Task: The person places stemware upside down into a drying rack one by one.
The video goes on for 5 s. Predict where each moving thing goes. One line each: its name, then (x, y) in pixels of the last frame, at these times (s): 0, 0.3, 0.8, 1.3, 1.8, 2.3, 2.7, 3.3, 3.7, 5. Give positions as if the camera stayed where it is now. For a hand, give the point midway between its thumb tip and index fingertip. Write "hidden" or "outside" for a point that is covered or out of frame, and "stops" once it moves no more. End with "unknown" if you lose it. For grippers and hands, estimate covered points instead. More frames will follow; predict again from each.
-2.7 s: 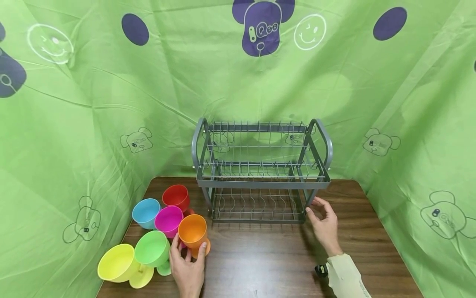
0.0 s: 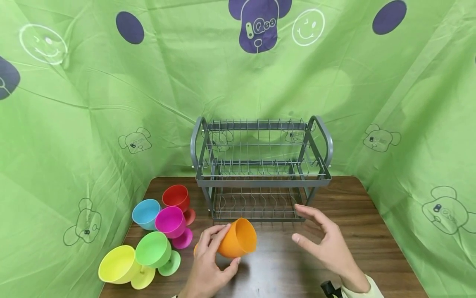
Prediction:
orange plastic goblet: (232, 242) (242, 244) (250, 248) (251, 249) (252, 250) (252, 246) (253, 232) (250, 227) (249, 229) (247, 230)
left hand: (232, 245) (245, 249) (256, 254) (258, 255) (259, 256) (259, 253) (247, 245) (233, 233) (237, 230) (236, 230)
right hand: (296, 223) (280, 237) (267, 250) (266, 251) (268, 252) (268, 249) (275, 238) (275, 231) stops

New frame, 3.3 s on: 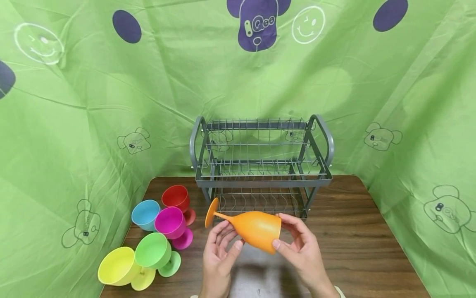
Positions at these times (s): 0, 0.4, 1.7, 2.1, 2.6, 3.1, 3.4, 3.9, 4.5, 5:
orange plastic goblet: (250, 228) (249, 229) (246, 231) (244, 229) (242, 217) (253, 187) (264, 160) (280, 131) (295, 126) (300, 136)
left hand: (233, 234) (237, 231) (236, 231) (233, 231) (231, 217) (246, 185) (259, 154) (279, 122) (299, 118) (303, 130)
right hand: (276, 231) (274, 231) (273, 234) (281, 231) (305, 210) (308, 204) stops

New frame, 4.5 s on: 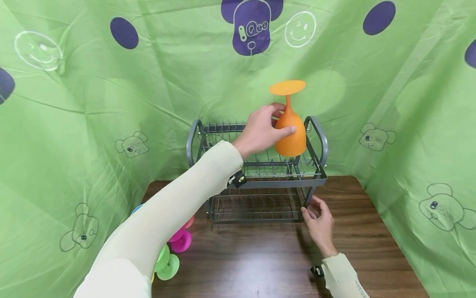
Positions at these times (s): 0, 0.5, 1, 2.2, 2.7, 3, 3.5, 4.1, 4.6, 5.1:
orange plastic goblet: (290, 127) (295, 137) stops
green plastic goblet: (164, 260) (164, 260) (164, 260) (164, 260) (164, 260) (164, 260) (164, 260) (152, 258) (154, 258) (155, 265)
left hand: (292, 119) (298, 131) (296, 130) (201, 196) (154, 239) (135, 264) (142, 263) (148, 263) (148, 262) (152, 269)
right hand: (307, 204) (307, 204) (308, 204) (305, 208) (301, 214) (295, 219) (284, 228) (268, 234) (270, 234) (273, 231)

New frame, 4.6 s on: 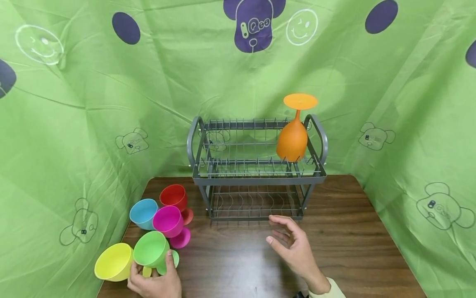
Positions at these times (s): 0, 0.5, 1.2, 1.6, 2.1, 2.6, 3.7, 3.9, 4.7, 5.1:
green plastic goblet: (154, 252) (155, 260) (214, 250) (234, 249) (238, 247) (240, 243) (244, 222) (246, 220) (244, 220) (236, 214)
left hand: (147, 257) (151, 263) (213, 250) (239, 252) (251, 251) (252, 249) (226, 230) (226, 226) unknown
right hand: (269, 231) (272, 228) (266, 237) (262, 243) (258, 245) (261, 243) (271, 227) (271, 226) (270, 225) (273, 222)

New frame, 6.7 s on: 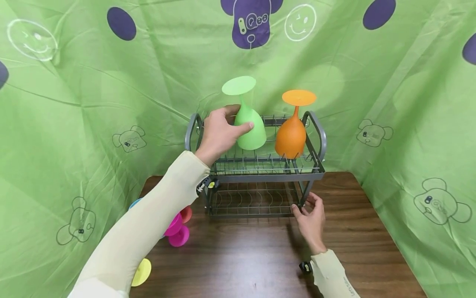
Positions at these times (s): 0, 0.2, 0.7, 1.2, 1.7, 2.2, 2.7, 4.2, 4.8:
green plastic goblet: (248, 123) (252, 125) (256, 131) stops
magenta plastic goblet: (175, 227) (175, 227) (175, 227) (175, 227) (175, 227) (175, 227) (175, 227) (178, 219) (187, 218)
left hand: (246, 114) (250, 117) (255, 125) (254, 124) (239, 127) (180, 182) (154, 221) (168, 225) (172, 228)

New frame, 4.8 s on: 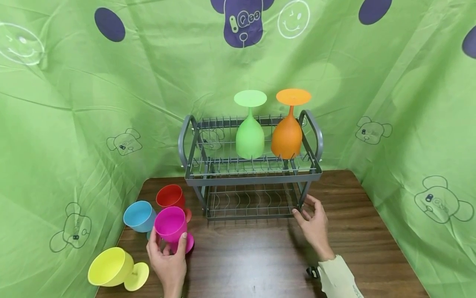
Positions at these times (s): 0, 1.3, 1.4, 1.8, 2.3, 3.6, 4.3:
magenta plastic goblet: (173, 228) (240, 249) (243, 250) (243, 254) (245, 251) (232, 235) (233, 230)
left hand: (168, 231) (244, 248) (248, 251) (251, 256) (252, 254) (225, 235) (224, 233)
right hand: (300, 205) (263, 241) (261, 245) (257, 251) (259, 250) (257, 240) (257, 237)

